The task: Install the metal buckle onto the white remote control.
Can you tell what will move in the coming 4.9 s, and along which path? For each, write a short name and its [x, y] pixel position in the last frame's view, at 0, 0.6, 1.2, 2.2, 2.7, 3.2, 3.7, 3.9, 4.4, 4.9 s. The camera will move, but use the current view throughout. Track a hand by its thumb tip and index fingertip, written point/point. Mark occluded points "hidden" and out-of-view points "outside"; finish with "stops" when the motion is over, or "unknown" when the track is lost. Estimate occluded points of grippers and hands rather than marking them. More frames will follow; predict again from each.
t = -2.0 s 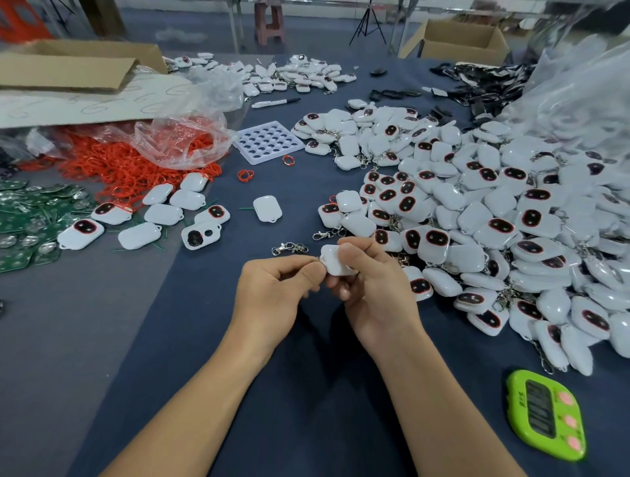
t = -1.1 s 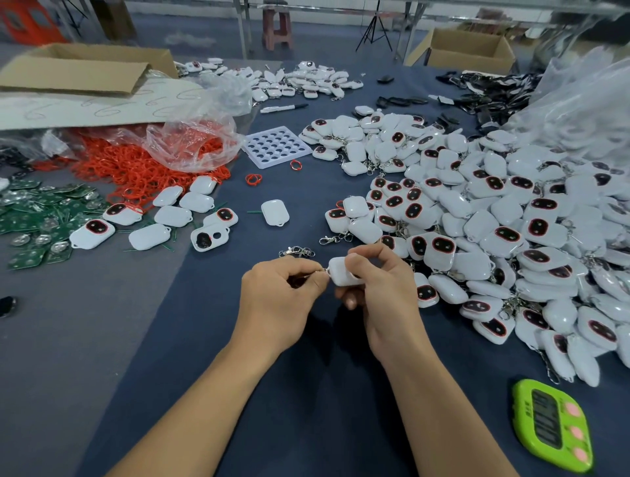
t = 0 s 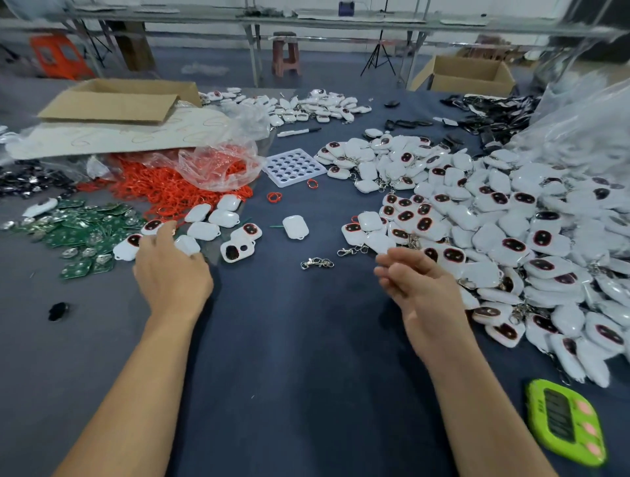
white remote control: [186, 246] [294, 267] [293, 270] [295, 271] [295, 274] [268, 271] [280, 327] stops
white remote control: hidden hidden [360, 313] [394, 322] stops
white remote control: hidden hidden hidden [398, 269] [371, 286] hidden hidden hidden [373, 282] [373, 282]
metal buckle clasp: hidden hidden hidden [348, 300] [348, 300] [311, 300] [316, 277] [314, 286] [304, 271] [314, 275]
left hand: [193, 255]/[173, 227] [292, 265]/[297, 263] [295, 269]/[299, 264] [299, 268]/[303, 263] [299, 269]/[303, 262] [284, 275]/[288, 252] [317, 270]/[315, 264] [305, 265]/[305, 262] [297, 271]/[305, 267] [309, 278]/[314, 267]
right hand: [387, 273]/[389, 254] [396, 285]/[415, 270] [355, 304]/[347, 293] [428, 276]/[417, 273] [378, 260]/[378, 256] [312, 285]/[304, 288] [315, 264]/[310, 269] [311, 274]/[309, 280] [308, 278]/[300, 268] [318, 275]/[310, 281]

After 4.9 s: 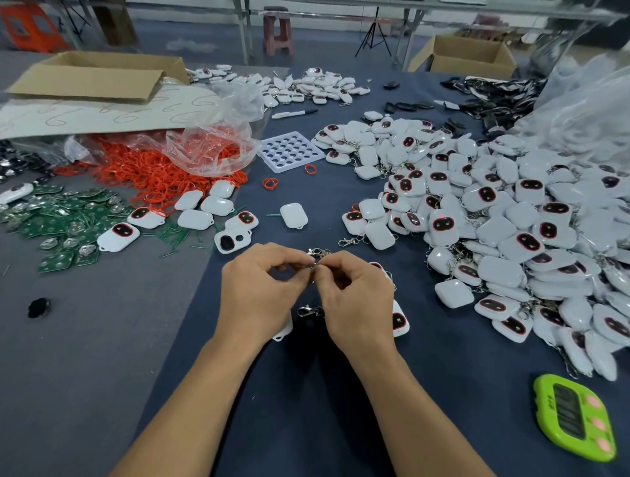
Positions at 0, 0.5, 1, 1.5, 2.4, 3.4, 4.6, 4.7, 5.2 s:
metal buckle clasp: [315, 268] [317, 274] [320, 272] [315, 269] [316, 272] [319, 287] [265, 253] [267, 254] [266, 265]
left hand: [310, 271]/[316, 259] [313, 281]/[320, 273] [313, 277]/[320, 267] [308, 270]/[315, 265] [312, 270]/[317, 259] [310, 291]/[323, 283] [263, 258]/[267, 245] [264, 260]/[270, 246] [266, 273]/[270, 256]
right hand: [319, 267]/[312, 274] [323, 273]/[315, 273] [324, 276]/[317, 278] [318, 272]/[313, 271] [320, 273]/[319, 267] [325, 284]/[319, 286] [324, 293]/[312, 278] [325, 297]/[311, 281] [312, 301]/[295, 289]

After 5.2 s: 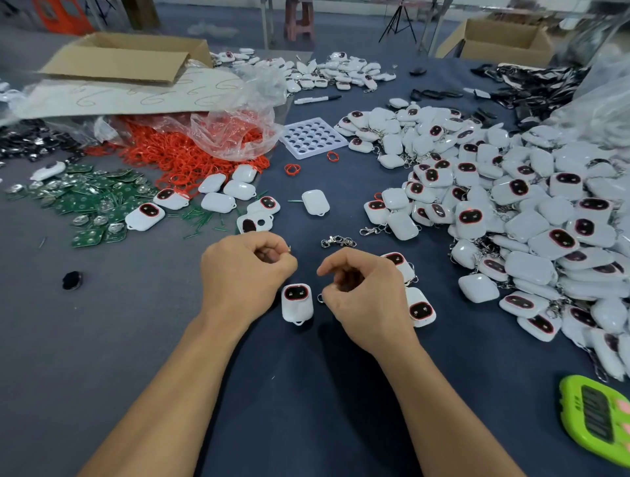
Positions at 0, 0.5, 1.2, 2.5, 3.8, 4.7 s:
white remote control: [297, 303] [345, 268] [323, 290] [344, 280] [342, 287] [355, 282]
metal buckle clasp: [287, 250] [301, 269] hidden [319, 289] [315, 285] [331, 303]
left hand: [288, 258]/[292, 241] [300, 279]/[304, 279] [301, 278]/[297, 283] [314, 294]/[321, 295] [320, 292]/[321, 291] [333, 287]/[338, 277]
right hand: [332, 288]/[317, 274] [332, 274]/[343, 274] [317, 288]/[324, 281] [333, 274]/[332, 275] [329, 280]/[330, 283] [351, 273]/[346, 268]

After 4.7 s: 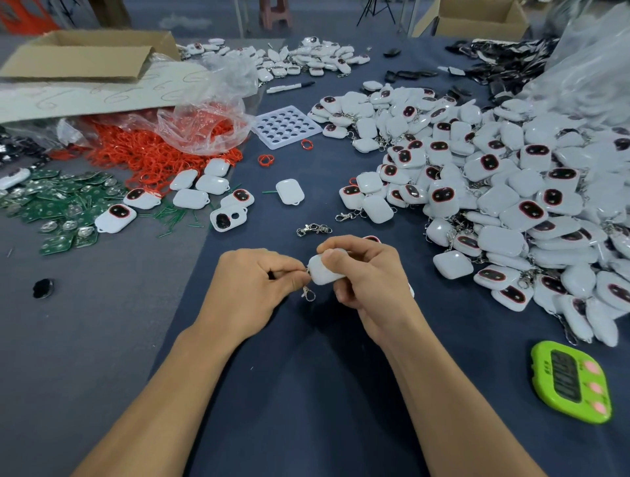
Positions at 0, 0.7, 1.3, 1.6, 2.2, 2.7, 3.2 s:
white remote control: [327, 268] [328, 255] [329, 250] [332, 251] [329, 257] [331, 256] [330, 252]
metal buckle clasp: [307, 290] [306, 268] [309, 267] [310, 267] [301, 266] [305, 266] [293, 253]
left hand: [308, 275]/[311, 264] [301, 255]/[301, 261] [313, 253]/[317, 245] [309, 252]/[318, 247] [303, 269]/[311, 270] [307, 265]/[307, 277] [302, 252]/[310, 245]
right hand: [325, 259]/[319, 255] [327, 248]/[323, 242] [328, 246]/[323, 239] [330, 244]/[324, 238] [326, 253]/[322, 246] [329, 249]/[324, 241] [336, 248]/[325, 239]

